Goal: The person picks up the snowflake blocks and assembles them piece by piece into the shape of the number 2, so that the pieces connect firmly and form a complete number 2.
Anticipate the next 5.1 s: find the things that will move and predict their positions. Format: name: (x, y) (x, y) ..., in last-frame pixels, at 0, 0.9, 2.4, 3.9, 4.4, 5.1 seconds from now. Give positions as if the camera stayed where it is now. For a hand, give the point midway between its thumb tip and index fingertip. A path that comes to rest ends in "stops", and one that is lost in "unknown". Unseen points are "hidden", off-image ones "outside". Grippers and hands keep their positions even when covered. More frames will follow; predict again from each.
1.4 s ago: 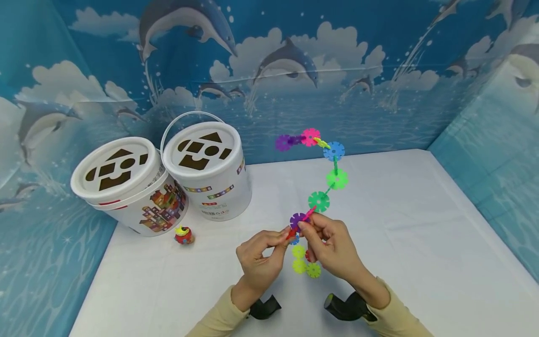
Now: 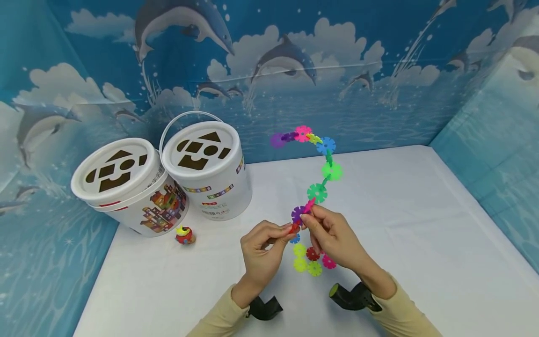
multicolored snowflake block chain: (325, 183) (322, 179) (331, 172) (337, 171) (336, 173) (337, 182)
red snowflake block: (294, 228) (292, 227) (302, 219) (314, 230) (309, 229) (300, 233)
blue snowflake block: (295, 238) (295, 238) (295, 238) (302, 248) (298, 245) (293, 245)
left hand: (302, 232) (304, 232) (304, 227) (306, 247) (302, 246) (298, 244)
right hand: (313, 228) (311, 224) (321, 217) (333, 225) (328, 225) (318, 230)

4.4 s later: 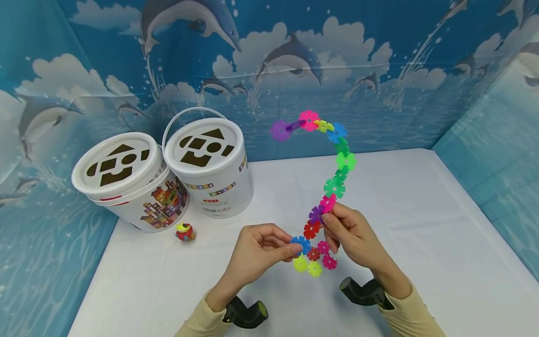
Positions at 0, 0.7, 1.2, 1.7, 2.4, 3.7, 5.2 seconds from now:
multicolored snowflake block chain: (341, 174) (341, 183) (337, 187) (327, 181) (325, 184) (306, 196) (306, 203)
red snowflake block: (312, 229) (303, 233) (299, 234) (299, 230) (303, 228) (296, 233) (293, 238)
blue snowflake block: (301, 245) (295, 245) (291, 244) (292, 241) (298, 237) (292, 245) (287, 248)
left hand: (305, 246) (300, 244) (297, 242) (297, 240) (303, 237) (298, 245) (293, 247)
right hand: (332, 226) (321, 231) (317, 233) (319, 229) (321, 225) (343, 236) (335, 246)

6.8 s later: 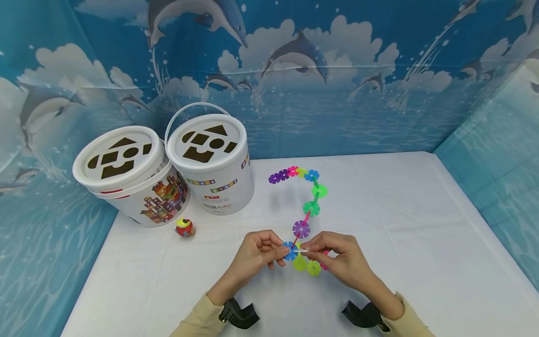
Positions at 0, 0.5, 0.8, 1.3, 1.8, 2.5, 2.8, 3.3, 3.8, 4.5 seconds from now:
multicolored snowflake block chain: (312, 207) (314, 210) (314, 207) (312, 207) (311, 207) (308, 205) (308, 206) (305, 203) stops
red snowflake block: (296, 241) (295, 242) (296, 240) (295, 240) (292, 238) (290, 236) (289, 236) (287, 233) stops
blue snowflake block: (290, 251) (289, 253) (290, 251) (289, 251) (287, 248) (283, 246) (283, 246) (281, 243) stops
white snowflake block: (302, 250) (300, 253) (302, 249) (302, 248) (300, 248) (296, 247) (297, 247) (294, 243) stops
red snowflake block: (312, 254) (312, 254) (312, 254) (312, 254) (312, 254) (312, 254) (312, 253) (316, 244) (312, 242) (312, 241)
left hand: (295, 249) (294, 250) (295, 250) (295, 250) (293, 247) (289, 244) (289, 244) (287, 241) stops
right hand: (316, 255) (315, 258) (314, 256) (315, 253) (317, 253) (322, 252) (321, 253) (323, 242) (320, 237) (321, 235)

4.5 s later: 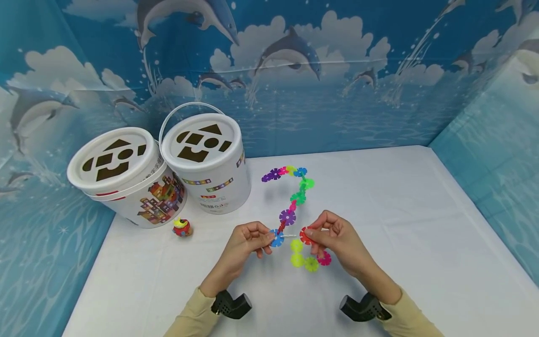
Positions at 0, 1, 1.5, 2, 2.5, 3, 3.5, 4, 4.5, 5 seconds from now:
multicolored snowflake block chain: (299, 198) (309, 206) (306, 203) (307, 205) (309, 206) (306, 203) (304, 202) (303, 201) (304, 202) (305, 206)
pink snowflake block: (320, 245) (320, 245) (320, 245) (320, 245) (320, 245) (321, 244) (321, 229) (319, 232) (317, 235) (316, 236)
right hand: (317, 231) (313, 236) (314, 236) (317, 232) (328, 239) (327, 243) (330, 230) (332, 234) (329, 238) (327, 242)

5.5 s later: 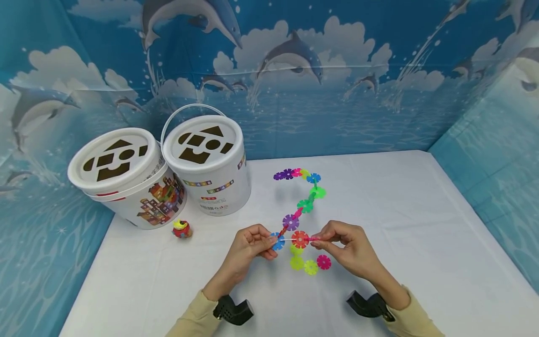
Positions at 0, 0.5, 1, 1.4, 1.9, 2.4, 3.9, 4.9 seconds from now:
multicolored snowflake block chain: (305, 206) (303, 202) (307, 204) (309, 203) (306, 205) (301, 203) (300, 196) (299, 202)
red snowflake block: (283, 231) (284, 227) (286, 227) (286, 225) (283, 228) (277, 225) (271, 220) (273, 224)
blue snowflake block: (277, 241) (279, 238) (280, 238) (279, 235) (274, 238) (269, 233) (263, 229) (265, 233)
white snowflake block: (288, 241) (290, 235) (291, 236) (291, 235) (286, 238) (281, 233) (274, 231) (276, 234)
red snowflake block: (300, 240) (301, 235) (303, 236) (303, 235) (298, 237) (293, 234) (286, 232) (288, 233)
pink snowflake block: (315, 239) (316, 235) (317, 236) (316, 236) (311, 238) (306, 235) (299, 233) (302, 234)
pink snowflake block: (323, 262) (323, 262) (323, 262) (323, 262) (323, 262) (323, 262) (322, 233) (316, 234)
left hand: (282, 240) (285, 236) (286, 234) (303, 245) (309, 239) (304, 238) stops
right hand: (325, 246) (327, 242) (328, 243) (329, 243) (323, 244) (321, 241) (333, 232) (328, 235)

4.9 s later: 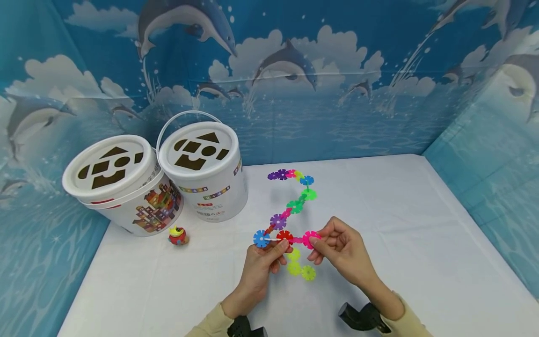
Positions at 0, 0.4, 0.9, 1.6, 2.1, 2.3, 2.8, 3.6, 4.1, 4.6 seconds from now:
red snowflake block: (269, 230) (267, 230) (265, 230) (264, 227) (263, 225) stops
blue snowflake block: (261, 239) (260, 238) (258, 239) (256, 235) (255, 233) (253, 232) stops
white snowflake block: (273, 240) (272, 240) (270, 240) (268, 235) (267, 234) (265, 232) stops
red snowflake block: (285, 239) (283, 240) (281, 240) (280, 234) (279, 234) stops
pink snowflake block: (298, 240) (297, 241) (293, 239) (291, 234) (291, 233) (289, 232) (285, 230) (285, 232) stops
pink snowflake block: (312, 240) (309, 240) (306, 240) (303, 234) (302, 234) (301, 233) (297, 230) (298, 233) stops
yellow snowflake block: (308, 273) (308, 273) (308, 273) (308, 273) (309, 273) (310, 266) (322, 229) (318, 233) (315, 236) (312, 238)
left hand: (298, 243) (296, 242) (294, 242) (292, 237) (291, 238) (287, 236) (283, 234) (283, 235) (286, 237) (286, 238)
right hand: (324, 240) (322, 240) (319, 242) (321, 239) (320, 272) (320, 263) (334, 227) (333, 236) (329, 242) (328, 246)

